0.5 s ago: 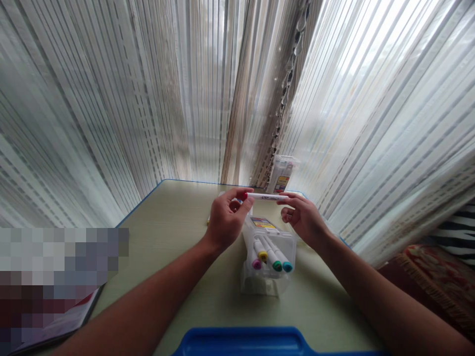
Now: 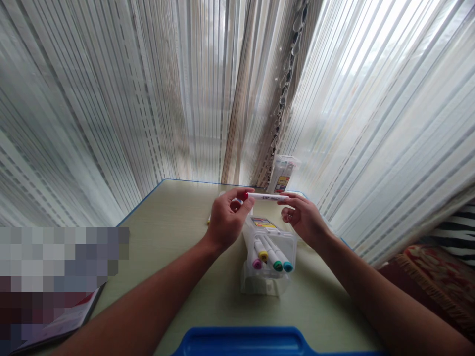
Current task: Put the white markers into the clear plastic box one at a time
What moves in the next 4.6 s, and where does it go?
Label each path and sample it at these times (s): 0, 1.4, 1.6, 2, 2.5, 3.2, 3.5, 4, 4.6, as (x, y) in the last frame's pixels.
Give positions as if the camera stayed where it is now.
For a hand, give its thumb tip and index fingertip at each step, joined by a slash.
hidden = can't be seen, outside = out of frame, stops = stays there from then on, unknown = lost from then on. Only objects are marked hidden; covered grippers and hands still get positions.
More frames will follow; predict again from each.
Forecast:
left hand: (256, 199)/(255, 192) (257, 200)/(255, 193) (257, 201)/(255, 193) (254, 199)/(252, 195) (252, 199)/(250, 197) (246, 202)/(246, 199) (247, 197)/(244, 194) (255, 198)/(252, 190) (242, 193)/(242, 189)

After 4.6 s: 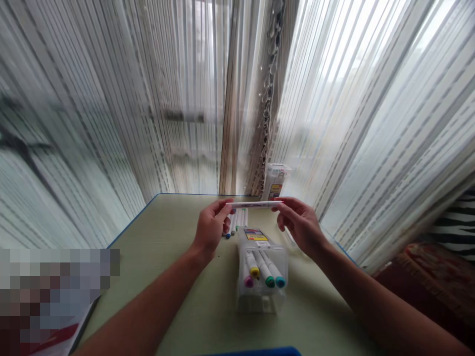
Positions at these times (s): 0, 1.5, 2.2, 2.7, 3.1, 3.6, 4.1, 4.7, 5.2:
white marker with red cap: (255, 205) (262, 198) (331, 251) (324, 254) (304, 258) (282, 262) (266, 270) (265, 265) (265, 263)
left hand: (233, 205)/(234, 201) (231, 204)/(231, 201) (234, 207)/(237, 207) (235, 208)/(238, 208) stops
right hand: (278, 204)/(275, 201) (288, 198)/(285, 196) (394, 241)/(394, 251) (376, 245)/(367, 240) unknown

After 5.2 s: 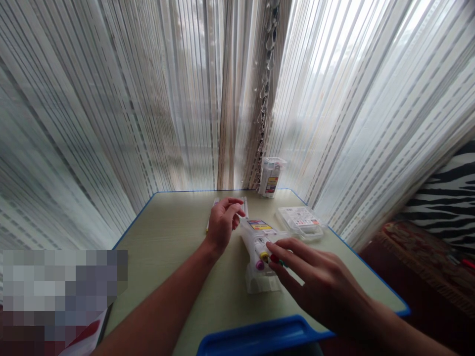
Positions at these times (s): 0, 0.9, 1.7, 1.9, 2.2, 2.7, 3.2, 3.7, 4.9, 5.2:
white marker with yellowish cap: (211, 216) (211, 216) (210, 212) (208, 211) (206, 205) (251, 208) (251, 201) (239, 205) (249, 197) (248, 198)
left hand: (241, 205)/(243, 204) (211, 200)/(212, 199) (210, 216)/(210, 210) (207, 217)/(207, 212) (201, 210)/(203, 210) (250, 214)/(252, 208) (236, 198)/(240, 200) (217, 187)/(224, 204) (227, 191)/(234, 195) (230, 191)/(233, 195)
right hand: (279, 265)/(266, 251) (263, 189)/(261, 193) (263, 204)/(261, 202) (263, 205)/(260, 203) (263, 205)/(261, 204) (265, 197)/(260, 197) (270, 192)/(264, 199) (261, 204)/(257, 201) (271, 190)/(263, 195) (268, 194)/(264, 195)

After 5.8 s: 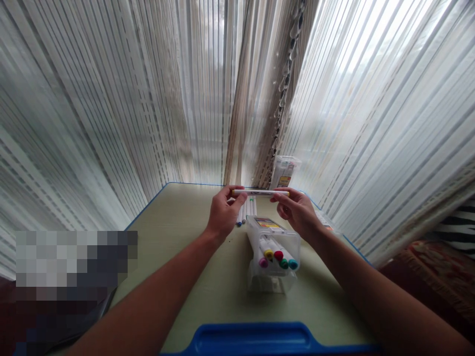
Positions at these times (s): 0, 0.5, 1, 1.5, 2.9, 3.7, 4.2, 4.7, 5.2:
left hand: (249, 194)/(244, 191) (237, 187)/(242, 184) (249, 192)/(242, 194) (244, 187)/(243, 191) (250, 191)/(244, 193) (233, 182)/(242, 190) (233, 185)/(243, 188) stops
right hand: (276, 194)/(275, 193) (284, 190)/(275, 189) (277, 193)/(274, 192) (282, 189)/(275, 190) (279, 192)/(275, 192) (288, 184)/(275, 188) stops

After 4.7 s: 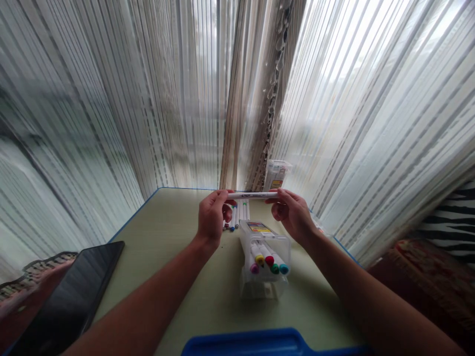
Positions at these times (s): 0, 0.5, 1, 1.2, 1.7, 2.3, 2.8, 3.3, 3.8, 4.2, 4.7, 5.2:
left hand: (229, 193)/(234, 194) (227, 192)/(230, 196) (227, 195)/(229, 196) (228, 196)/(230, 196) (242, 198)/(235, 198) (231, 188)/(235, 195) (237, 194)/(233, 198) (240, 195)/(235, 197) (228, 190)/(234, 191) (232, 193)/(236, 195) (240, 197)/(237, 200) (230, 195)/(237, 194)
right hand: (278, 189)/(270, 194) (277, 191)/(271, 193) (276, 193)/(272, 194) (276, 193)/(272, 194) (269, 198)/(271, 195) (280, 187)/(268, 193) (272, 193)/(267, 196) (271, 195)/(268, 197) (280, 189)/(268, 191) (277, 191)/(271, 192) (268, 199)/(270, 199) (273, 194)/(269, 195)

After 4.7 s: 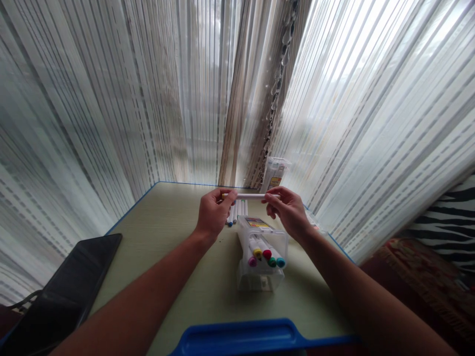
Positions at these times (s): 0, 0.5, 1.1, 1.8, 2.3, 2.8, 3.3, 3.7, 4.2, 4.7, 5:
left hand: (239, 192)/(235, 196) (229, 190)/(236, 190) (232, 191)/(233, 191) (240, 194)/(235, 191) (231, 190)/(234, 188) (243, 196)/(236, 195) (234, 191)/(234, 192) (232, 191)/(234, 192) (237, 195)/(235, 192) (238, 193)/(236, 194) (232, 190)/(235, 191)
right hand: (267, 196)/(268, 195) (271, 191)/(267, 191) (273, 189)/(267, 190) (267, 194)/(267, 193) (275, 187)/(267, 187) (267, 194)/(267, 193) (274, 188)/(268, 189) (276, 188)/(268, 188) (269, 193)/(267, 192) (269, 193)/(267, 192) (275, 188)/(267, 189)

